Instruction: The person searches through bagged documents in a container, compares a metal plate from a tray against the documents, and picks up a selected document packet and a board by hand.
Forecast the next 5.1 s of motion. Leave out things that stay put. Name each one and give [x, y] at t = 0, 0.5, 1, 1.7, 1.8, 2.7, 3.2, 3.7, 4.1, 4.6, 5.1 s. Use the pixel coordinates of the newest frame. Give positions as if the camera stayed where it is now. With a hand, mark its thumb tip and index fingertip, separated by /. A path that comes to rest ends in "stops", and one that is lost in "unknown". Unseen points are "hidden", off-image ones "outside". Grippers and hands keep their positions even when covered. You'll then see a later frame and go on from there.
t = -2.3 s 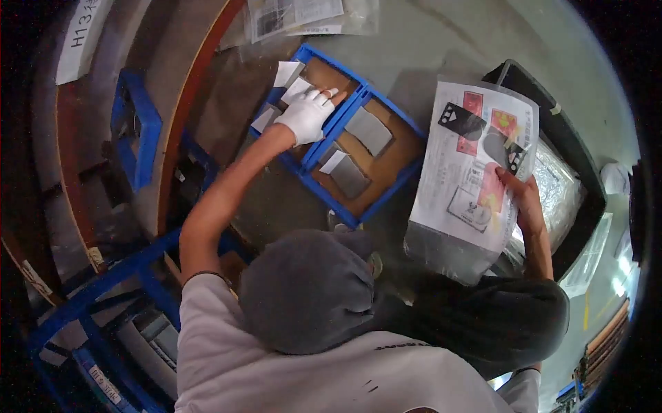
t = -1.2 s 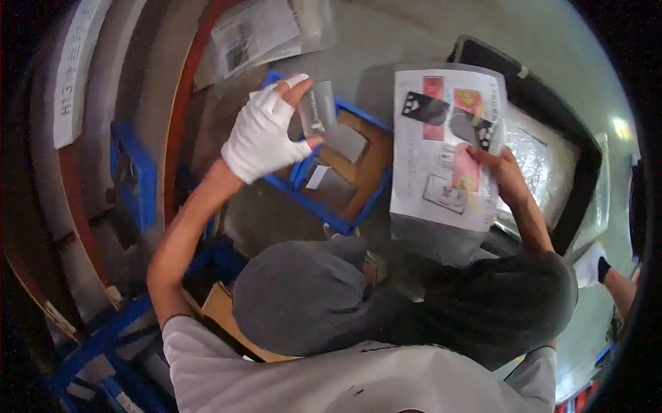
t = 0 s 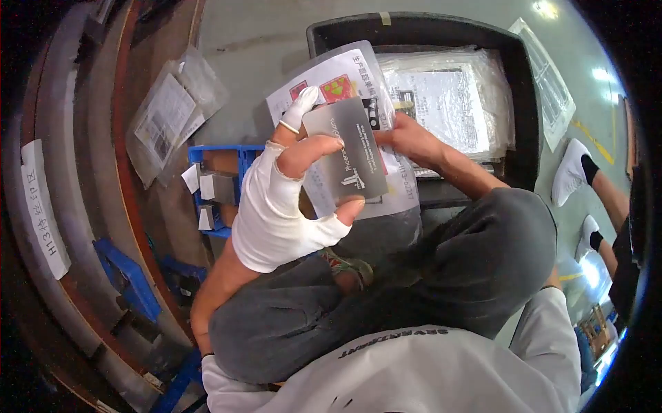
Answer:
bagged document with red pictures and black samples: [354, 139] [353, 142] [353, 140] [347, 145] [351, 143] [349, 145] [350, 145] [349, 146] [345, 155] [347, 154] [344, 145]
small printed metal plate: [346, 150] [347, 158] [344, 157] [331, 142] [307, 127] [315, 126] [320, 127] [321, 130] [315, 177] [226, 193] [226, 194]
left hand: [348, 198]/[341, 142] [349, 205]/[342, 154] [348, 205]/[337, 155] [280, 167]/[334, 121] [227, 130]/[343, 119] [239, 125]/[353, 128] [245, 124]/[352, 127] [242, 127]/[352, 127] [300, 197]/[300, 158] [231, 210]/[223, 179] [223, 207]/[222, 181]

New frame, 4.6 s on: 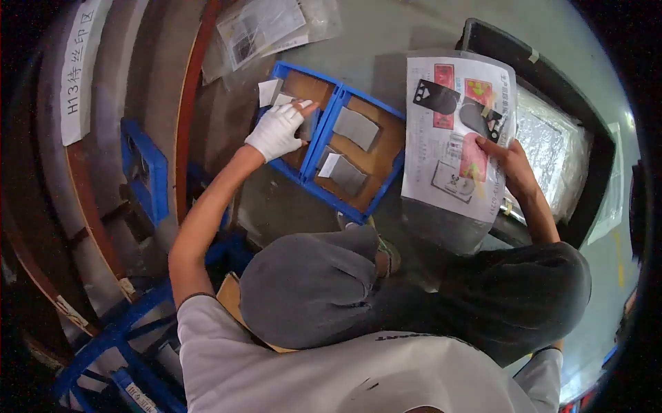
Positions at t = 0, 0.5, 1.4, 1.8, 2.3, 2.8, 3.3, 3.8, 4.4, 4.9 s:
bagged document with red pictures and black samples: [457, 147] [455, 137] [453, 150] [413, 112] [380, 126] [369, 129] [370, 130] [372, 128] [369, 127] [377, 123]
stack of bagged documents: [543, 155] [543, 155] [543, 155] [524, 156] [530, 161] [519, 197] [527, 148] [548, 174] [547, 172] [547, 145]
left hand: [303, 139]/[314, 105] [296, 133]/[309, 106] [395, 108]/[420, 126] [355, 119]/[363, 110] [329, 113]/[331, 118] [329, 106]/[334, 111] [324, 104]/[336, 106] stops
right hand: [482, 141]/[477, 137] [483, 138]/[477, 135] [478, 151]/[472, 149] [540, 121]/[551, 104] [546, 156]/[549, 142] [528, 237]/[530, 224] [544, 131]/[544, 111] [546, 199]/[549, 191] [543, 200]/[544, 192] [550, 180]/[545, 162]

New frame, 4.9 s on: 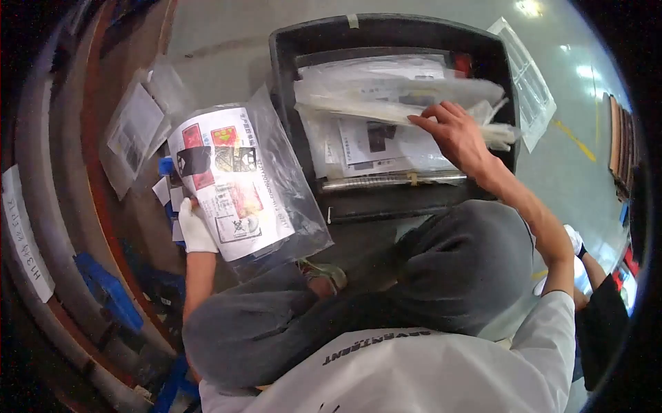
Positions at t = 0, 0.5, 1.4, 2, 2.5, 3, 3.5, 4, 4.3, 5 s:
bagged document with red pictures and black samples: [238, 184] [241, 182] [246, 157] [318, 172] [305, 177] [315, 168] [295, 163] [285, 173] [314, 190] [419, 200]
small printed metal plate: hidden hidden hidden [180, 212] [181, 204] [168, 205] [185, 235] [177, 291] [185, 239] [205, 219]
stack of bagged documents: [398, 105] [401, 125] [385, 133] stops
left hand: [187, 198]/[200, 192] [186, 198]/[202, 190] [217, 174]/[227, 176] [190, 223]/[186, 198] [191, 216]/[190, 198] [177, 225]/[151, 205] [196, 264]/[163, 224] [197, 330]/[161, 286] [189, 256]/[168, 233] [201, 234]/[196, 211]
right hand: [437, 133]/[417, 119] [443, 149]/[423, 140] [308, 180]/[295, 143] [337, 169]/[335, 153] [333, 170]/[330, 161] [339, 169]/[337, 153] [332, 185]/[333, 162] [329, 191]/[325, 169] [362, 224]/[364, 194] [462, 287]/[477, 265]

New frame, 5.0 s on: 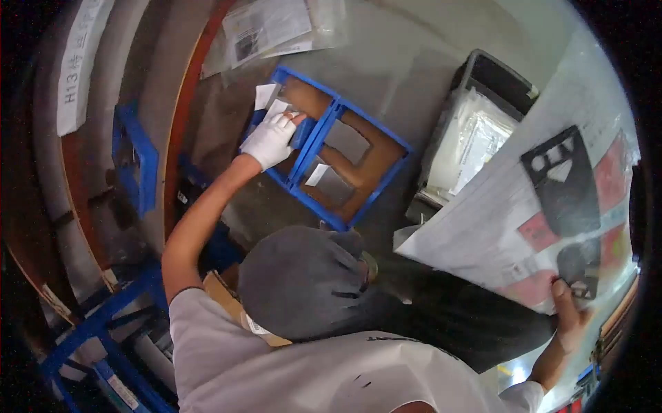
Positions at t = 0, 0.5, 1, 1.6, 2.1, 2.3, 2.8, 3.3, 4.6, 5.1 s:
bagged document with red pictures and black samples: [548, 206] [545, 205] [548, 196] [553, 194] [537, 284] outside hidden hidden hidden hidden
left hand: [289, 143]/[302, 116] [292, 140]/[310, 117] [314, 141]/[310, 101] [296, 274]/[307, 254] [284, 350]/[285, 334] outside/[299, 392] unknown
right hand: [558, 286]/[566, 275] [551, 294]/[562, 276] [547, 270]/[555, 232] [564, 249]/[563, 232] [525, 346]/[531, 338] outside unknown

